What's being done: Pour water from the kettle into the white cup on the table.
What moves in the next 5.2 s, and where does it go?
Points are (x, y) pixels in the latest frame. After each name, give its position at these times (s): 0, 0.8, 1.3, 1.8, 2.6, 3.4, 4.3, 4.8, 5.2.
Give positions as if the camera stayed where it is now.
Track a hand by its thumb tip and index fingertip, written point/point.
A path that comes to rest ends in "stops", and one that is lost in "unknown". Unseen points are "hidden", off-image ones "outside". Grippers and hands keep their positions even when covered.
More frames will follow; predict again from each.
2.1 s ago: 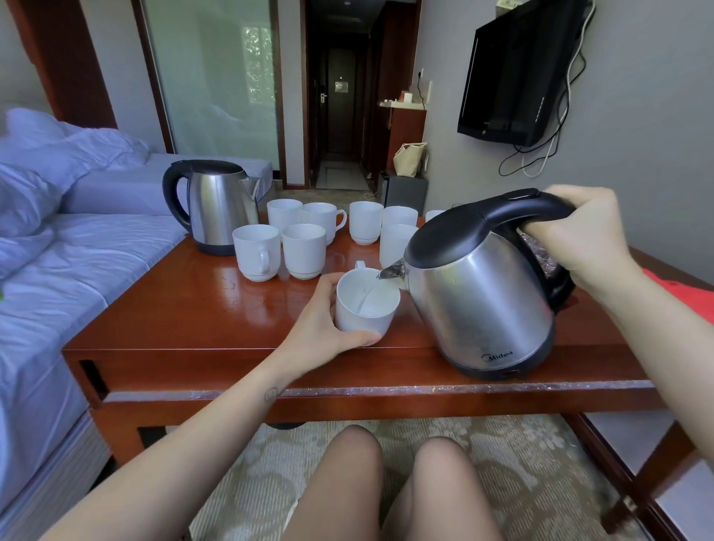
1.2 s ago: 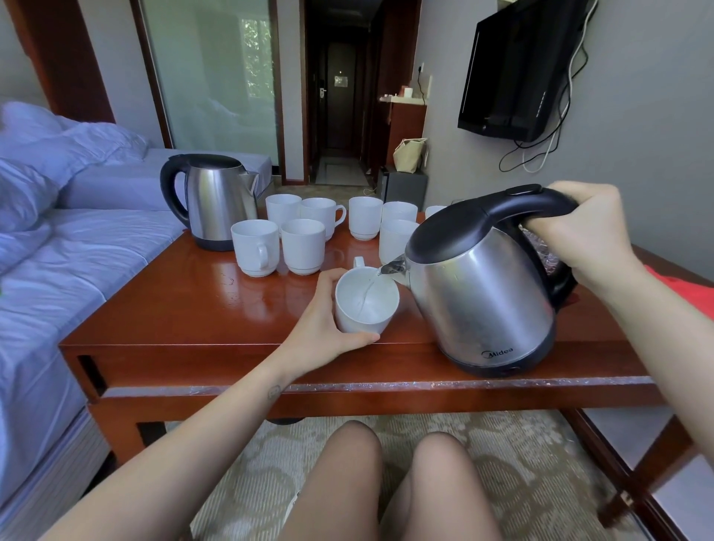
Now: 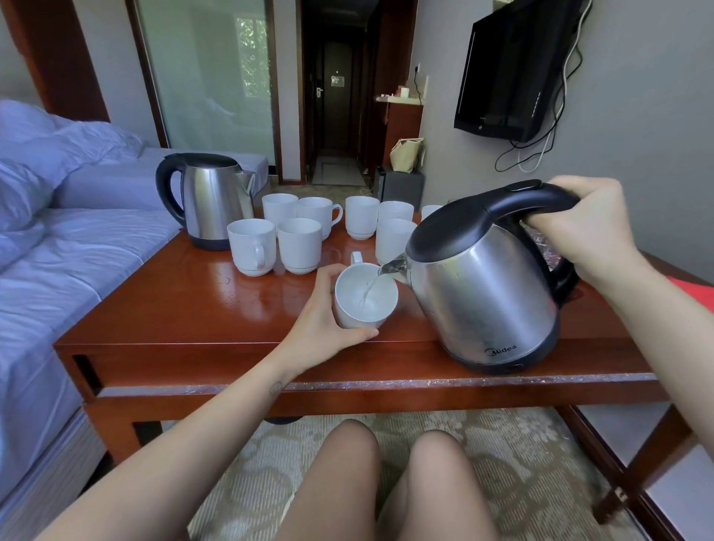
steel Midea kettle with black handle: (483, 283) (482, 284) (482, 284) (480, 285) (468, 276) (459, 269) (454, 270) (465, 264) (471, 260)
white ceramic cup: (366, 296) (365, 295) (363, 295) (363, 295) (353, 275) (358, 243) (348, 231) stops
left hand: (375, 330)/(351, 272) (373, 332)/(349, 273) (374, 332)/(349, 273) (374, 330)/(348, 272) (369, 293)/(336, 253) (357, 267)/(345, 221) (401, 289)/(406, 250) (444, 299)/(428, 255) (405, 236)/(397, 233)
right hand: (532, 219)/(535, 214) (530, 219)/(538, 217) (527, 220)/(536, 217) (531, 222)/(542, 219) (529, 238)/(533, 230) (517, 237)/(520, 229) (515, 244)/(515, 239) (522, 236)/(527, 222) (529, 235)/(533, 222)

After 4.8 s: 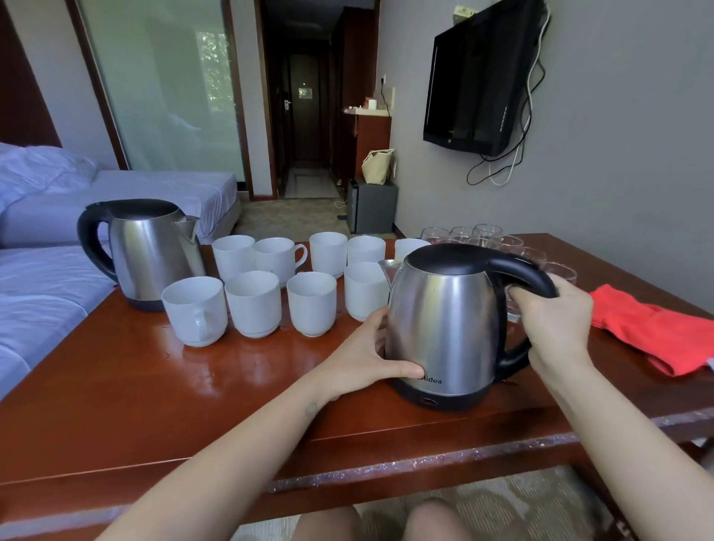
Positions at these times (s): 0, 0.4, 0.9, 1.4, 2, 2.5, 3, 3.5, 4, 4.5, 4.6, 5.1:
steel Midea kettle with black handle: (446, 325) (453, 319) (464, 318) (467, 329) (437, 334) (434, 337) (413, 327) (392, 322) stops
white ceramic cup: (366, 290) (366, 290) (366, 286) (369, 314) (350, 319) (333, 337) (306, 341) (282, 352) stops
left hand: (425, 375)/(404, 310) (375, 289)/(367, 284) (387, 300)/(350, 278) (389, 330)/(354, 298) (365, 339)/(328, 296) (350, 355)/(310, 311) (319, 359)/(279, 314) (297, 373)/(255, 327) (296, 375)/(253, 327) (304, 375)/(259, 333) stops
right hand: (509, 290)/(514, 277) (516, 288)/(521, 276) (529, 291)/(535, 281) (534, 303)/(537, 297) (504, 312)/(502, 291) (501, 306)/(495, 291) (466, 274)/(465, 270) (431, 253)/(425, 253) (429, 253)/(423, 251) (436, 255)/(430, 256) (437, 254)/(429, 255) (426, 254)/(417, 251)

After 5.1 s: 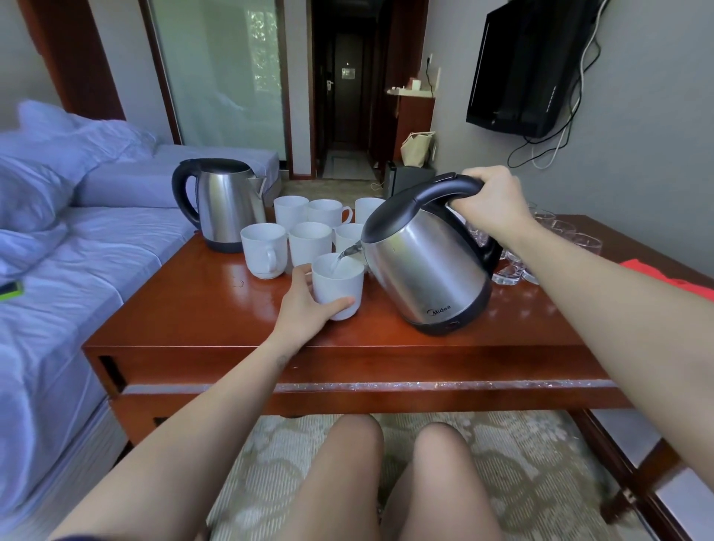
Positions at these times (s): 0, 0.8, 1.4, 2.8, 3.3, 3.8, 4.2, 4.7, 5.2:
steel Midea kettle with black handle: (426, 261) (424, 264) (425, 263) (440, 265) (470, 274) (494, 275) (500, 275) (501, 278) (509, 277)
white ceramic cup: (338, 284) (340, 283) (340, 283) (344, 283) (359, 280) (390, 267) (390, 258) (392, 251) (391, 246)
left hand: (352, 298)/(316, 267) (352, 299)/(317, 271) (351, 301)/(317, 272) (357, 297)/(320, 269) (375, 294)/(343, 269) (406, 278)/(373, 263) (407, 268)/(377, 268) (400, 267)/(391, 268) (431, 278)/(412, 257)
right hand: (460, 204)/(453, 202) (457, 201)/(449, 201) (458, 203)/(449, 202) (485, 214)/(476, 206) (531, 240)/(531, 235) (561, 250)/(559, 243) (567, 253)/(569, 248) (572, 258)/(568, 253) (583, 255)/(580, 250)

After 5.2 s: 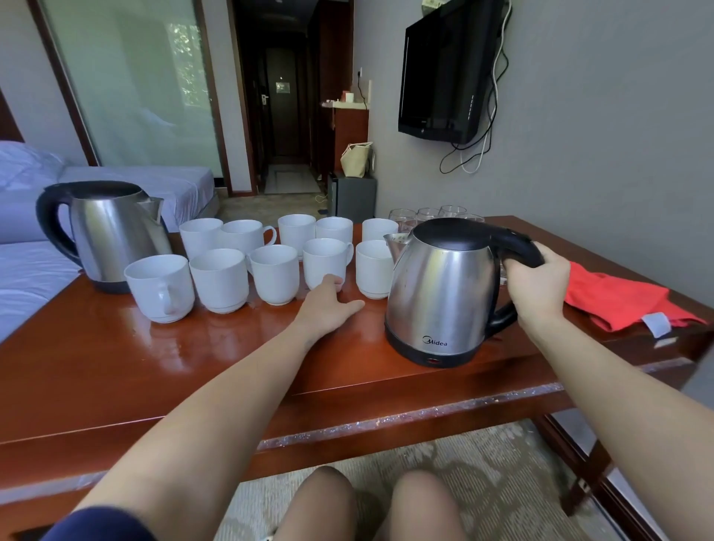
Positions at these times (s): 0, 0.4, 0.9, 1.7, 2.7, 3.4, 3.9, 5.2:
steel Midea kettle with black handle: (441, 291) (455, 290) (453, 289) (448, 294) (388, 297) (374, 292) (366, 290) (356, 288)
white ceramic cup: (374, 269) (374, 269) (378, 266) (364, 289) (280, 314) (274, 316) (264, 316) (261, 318)
left hand: (363, 299)/(341, 277) (386, 298)/(360, 273) (397, 281)/(360, 260) (378, 304)/(344, 272) (291, 332)/(260, 297) (286, 331)/(252, 297) (275, 333)/(241, 301) (274, 334)/(237, 304)
right hand: (510, 261)/(507, 257) (524, 263)/(521, 263) (521, 264)/(518, 255) (514, 272)/(514, 261) (440, 250)/(439, 246) (420, 233)/(410, 222) (409, 228)/(396, 219) (386, 216)/(372, 213)

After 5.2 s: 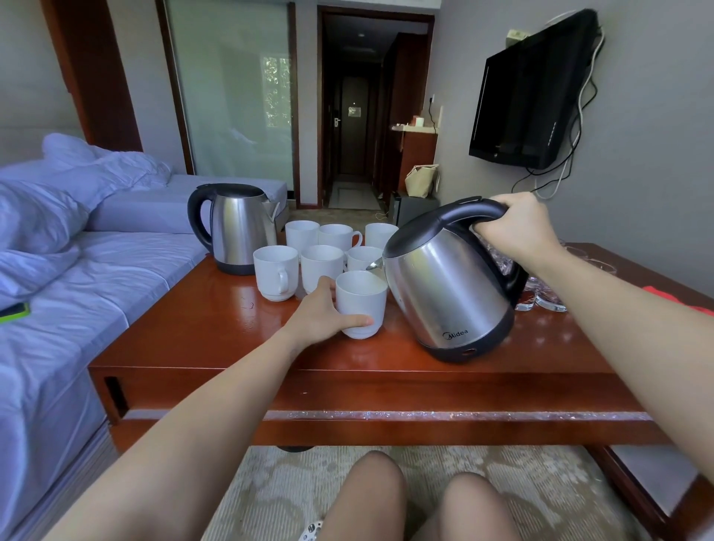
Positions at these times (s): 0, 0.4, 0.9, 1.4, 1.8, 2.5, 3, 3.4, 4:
right hand: (484, 225)/(471, 221) (480, 224)/(467, 219) (479, 224)/(464, 219) (477, 224)/(464, 219) (474, 222)/(462, 219) stops

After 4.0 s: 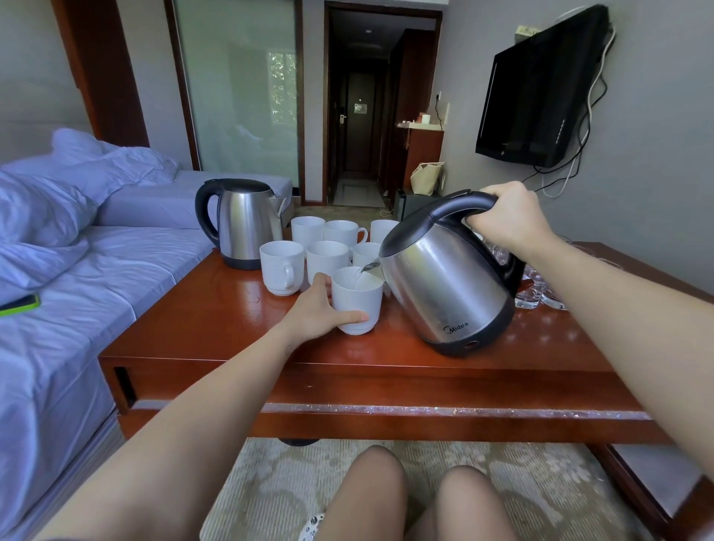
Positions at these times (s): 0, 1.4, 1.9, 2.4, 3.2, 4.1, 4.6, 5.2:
right hand: (476, 217)/(464, 215) (474, 218)/(464, 214) (473, 216)/(462, 212) (470, 218)/(472, 216) (455, 183)/(468, 218) (462, 180)/(479, 221) stops

